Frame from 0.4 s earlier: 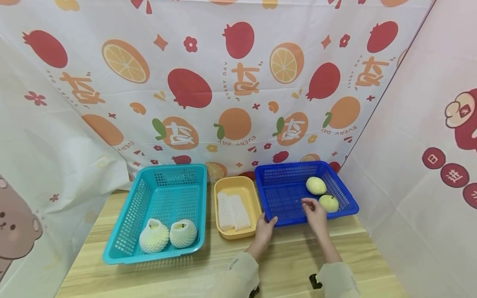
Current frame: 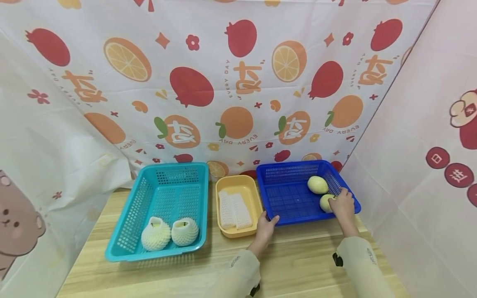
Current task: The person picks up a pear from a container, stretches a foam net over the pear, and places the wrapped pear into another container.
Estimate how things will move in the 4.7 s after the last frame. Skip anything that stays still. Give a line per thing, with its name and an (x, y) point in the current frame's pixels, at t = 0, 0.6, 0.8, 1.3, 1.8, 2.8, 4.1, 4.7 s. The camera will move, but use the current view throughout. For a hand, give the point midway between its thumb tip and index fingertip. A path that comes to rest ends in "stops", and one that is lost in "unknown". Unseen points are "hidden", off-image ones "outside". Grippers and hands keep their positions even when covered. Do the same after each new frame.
yellow pear: (327, 203) (326, 202) (318, 203) (301, 204) (287, 207) (286, 198) (257, 235) (249, 247)
left hand: (262, 214) (262, 214) (262, 214) (262, 214) (262, 214) (259, 212) (244, 236) (234, 245)
right hand: (325, 195) (318, 202) (311, 201) (288, 201) (272, 205) (270, 194) (245, 233) (240, 244)

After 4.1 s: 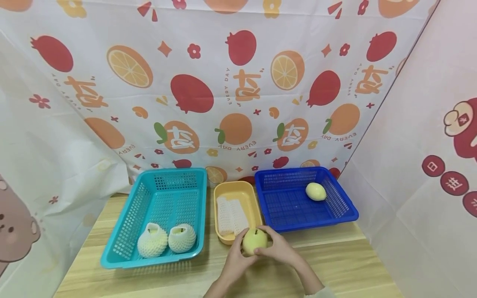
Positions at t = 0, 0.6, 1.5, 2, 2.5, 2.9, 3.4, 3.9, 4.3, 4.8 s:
yellow pear: (255, 241) (247, 254) (245, 257) (244, 260) stops
left hand: (242, 242) (232, 251) (232, 260) (231, 265) (231, 265) (228, 261) (206, 237) (207, 231) stops
right hand: (243, 239) (239, 250) (235, 256) (232, 260) (233, 261) (235, 259) (238, 239) (228, 224) (228, 223) (231, 222)

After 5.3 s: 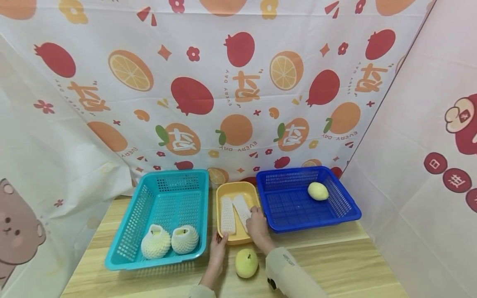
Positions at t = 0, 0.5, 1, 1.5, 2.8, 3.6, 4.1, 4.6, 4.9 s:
white foam net sleeve: (243, 211) (243, 208) (241, 209) (245, 212) (252, 239) (257, 243) (253, 248) (244, 246) (246, 246)
right hand: (237, 216) (238, 215) (238, 218) (241, 222) (234, 232) (237, 233) (238, 234) (236, 240) (240, 233)

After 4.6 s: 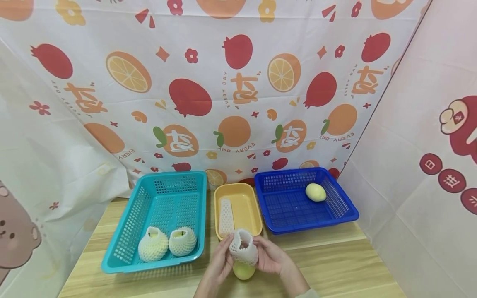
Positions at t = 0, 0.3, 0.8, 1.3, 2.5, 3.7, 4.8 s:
yellow pear: (244, 269) (244, 269) (244, 269) (244, 269) (245, 265) (247, 263) (243, 237)
white foam net sleeve: (243, 248) (245, 248) (247, 257) (245, 262) (245, 265) (248, 263) (243, 238)
left hand: (222, 235) (223, 235) (224, 248) (220, 252) (218, 258) (235, 265) (226, 238)
right hand: (235, 242) (238, 235) (241, 243) (241, 250) (245, 252) (239, 264) (237, 236)

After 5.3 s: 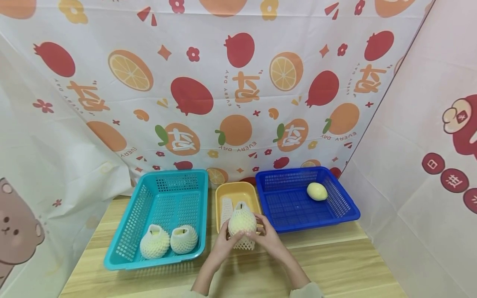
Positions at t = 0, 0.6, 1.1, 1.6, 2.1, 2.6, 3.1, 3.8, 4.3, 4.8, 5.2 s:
yellow pear: (242, 223) (243, 222) (243, 226) (244, 234) (243, 230) (248, 236) (248, 236) (245, 237) (225, 228) (204, 222) (203, 222)
white foam net sleeve: (242, 226) (243, 225) (243, 229) (244, 234) (243, 230) (249, 238) (248, 239) (245, 238) (226, 230) (204, 223) (203, 222)
left hand: (225, 225) (224, 223) (224, 229) (230, 235) (231, 233) (230, 240) (231, 238) (231, 240) (209, 228) (187, 221) (184, 219)
right hand: (237, 224) (240, 220) (241, 224) (243, 230) (242, 228) (241, 230) (244, 229) (243, 231) (231, 225) (188, 239) (186, 240)

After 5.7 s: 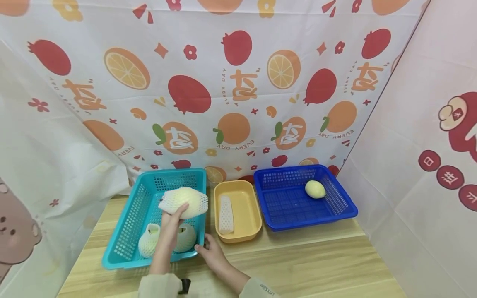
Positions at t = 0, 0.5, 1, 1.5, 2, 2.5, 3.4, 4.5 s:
yellow pear: (185, 203) (180, 196) (181, 211) stops
left hand: (168, 199) (164, 191) (167, 207) (170, 209) (170, 210) (171, 204) (211, 195) (258, 217)
right hand: (185, 242) (185, 241) (185, 242) (185, 241) (185, 241) (185, 241) (205, 240) (270, 220)

